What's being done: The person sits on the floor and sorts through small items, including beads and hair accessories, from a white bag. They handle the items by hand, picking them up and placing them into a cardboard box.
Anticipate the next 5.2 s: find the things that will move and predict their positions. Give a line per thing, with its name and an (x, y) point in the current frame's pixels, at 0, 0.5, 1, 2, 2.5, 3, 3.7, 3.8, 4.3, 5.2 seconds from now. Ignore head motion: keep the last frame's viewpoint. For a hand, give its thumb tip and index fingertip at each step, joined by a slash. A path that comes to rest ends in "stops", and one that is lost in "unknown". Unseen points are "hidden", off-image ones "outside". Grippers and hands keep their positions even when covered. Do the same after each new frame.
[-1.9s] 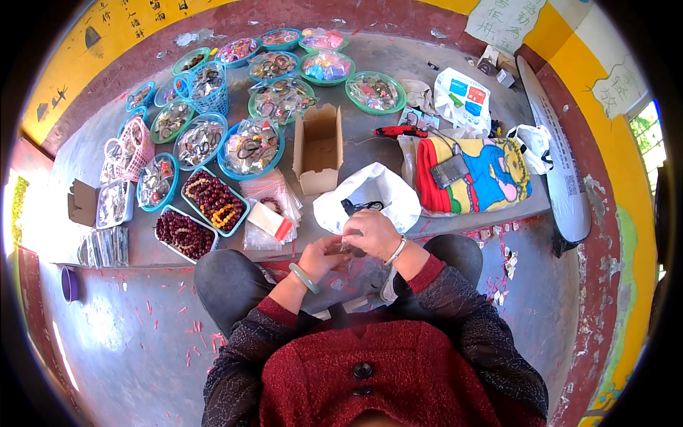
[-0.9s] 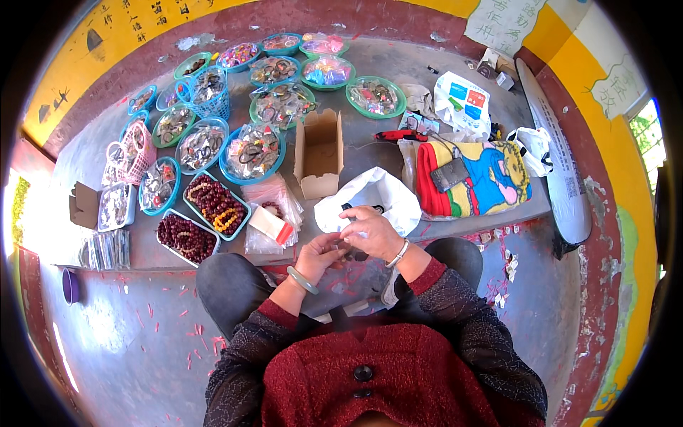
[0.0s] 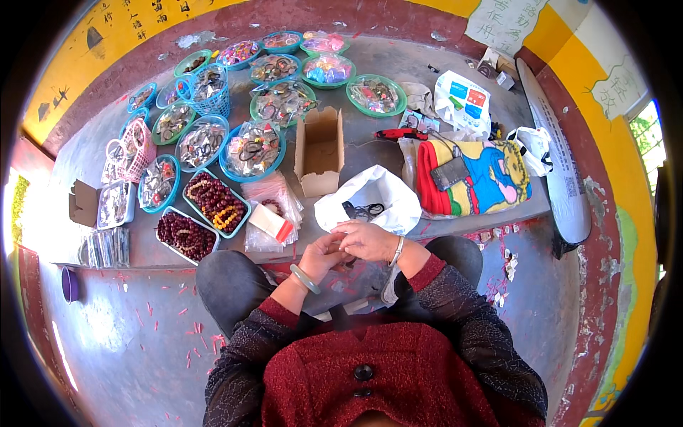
left hand: (344, 251)/(346, 236) (324, 232)/(323, 219) (336, 244)/(337, 233) (339, 249)/(333, 218) (339, 249)/(339, 221) (323, 230)/(329, 227) (317, 229)/(323, 223) (316, 229)/(323, 224) (315, 227)/(322, 222) (326, 235)/(335, 231)
right hand: (347, 249)/(340, 245) (339, 236)/(339, 233) (343, 231)/(342, 229) (349, 227)/(346, 220) (352, 218)/(352, 218) (344, 221)/(340, 225) (342, 228)/(344, 228) stops

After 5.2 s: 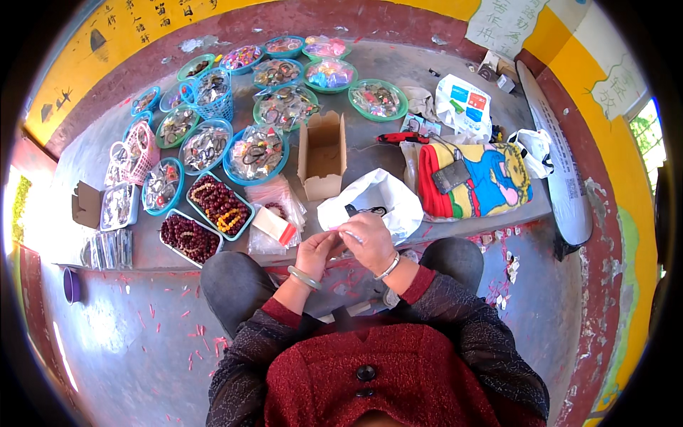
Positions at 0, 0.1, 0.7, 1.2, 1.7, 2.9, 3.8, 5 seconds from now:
small clear plastic packet: (339, 239) hidden hidden hidden hidden hidden (314, 241) (317, 240)
left hand: (330, 237)/(339, 234) (336, 241)/(343, 235) (337, 248)/(342, 243) (336, 248)/(341, 244) (340, 247)/(343, 240) (333, 243)/(336, 239) (299, 227)/(304, 225) (297, 225)/(304, 222)
right hand: (346, 231)/(345, 228) (343, 237)/(342, 234) (346, 244)/(347, 243) (346, 245)/(348, 244) (346, 238)/(348, 236) (349, 235)/(352, 236) (348, 281)/(352, 280) (362, 284)/(360, 284)

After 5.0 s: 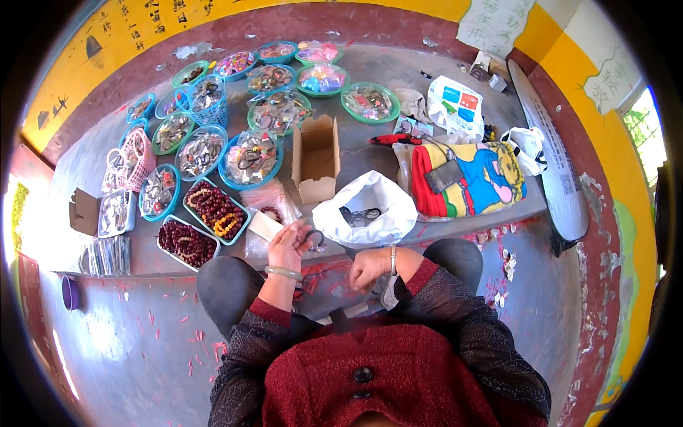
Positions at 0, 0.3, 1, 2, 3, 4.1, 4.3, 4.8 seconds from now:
dark hair tie with ornament: (313, 240) (317, 242) (335, 250) stops
small clear plastic packet: (313, 241) (317, 243) (335, 249) stops
left hand: (293, 227)/(300, 223) (298, 227)/(305, 225) (324, 241)/(327, 234) (316, 235)/(325, 232) (325, 239)/(332, 239) (327, 242)/(329, 239) stops
right hand: (359, 284)/(357, 284) (348, 257)/(347, 252) (340, 238)/(339, 237) (349, 239)/(340, 240) (341, 234)/(341, 233) stops

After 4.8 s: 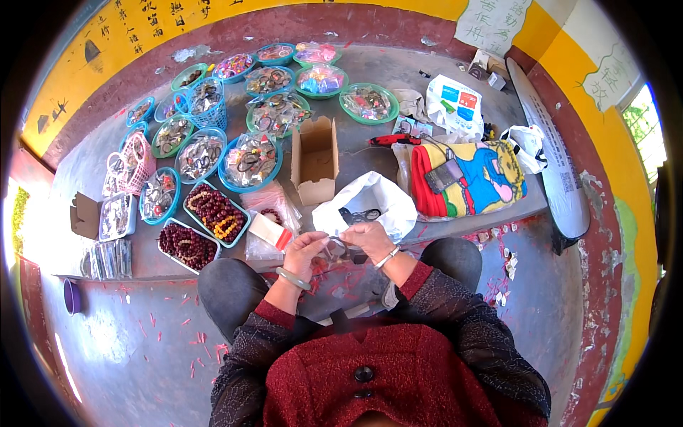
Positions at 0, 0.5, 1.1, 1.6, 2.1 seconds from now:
dark hair tie with ornament: (336, 251) (337, 253) (332, 211) (317, 161) (317, 161)
small clear plastic packet: (336, 251) (337, 253) (331, 211) (317, 161) (317, 161)
left hand: (323, 240)/(327, 236) (326, 246)/(328, 244) (300, 229)/(307, 231) (305, 235)/(312, 237) (288, 233)/(295, 234)
right hand: (342, 236)/(342, 237) (338, 239)/(338, 240) (340, 216)/(339, 219) (351, 198)/(339, 201) (335, 279)/(333, 277)

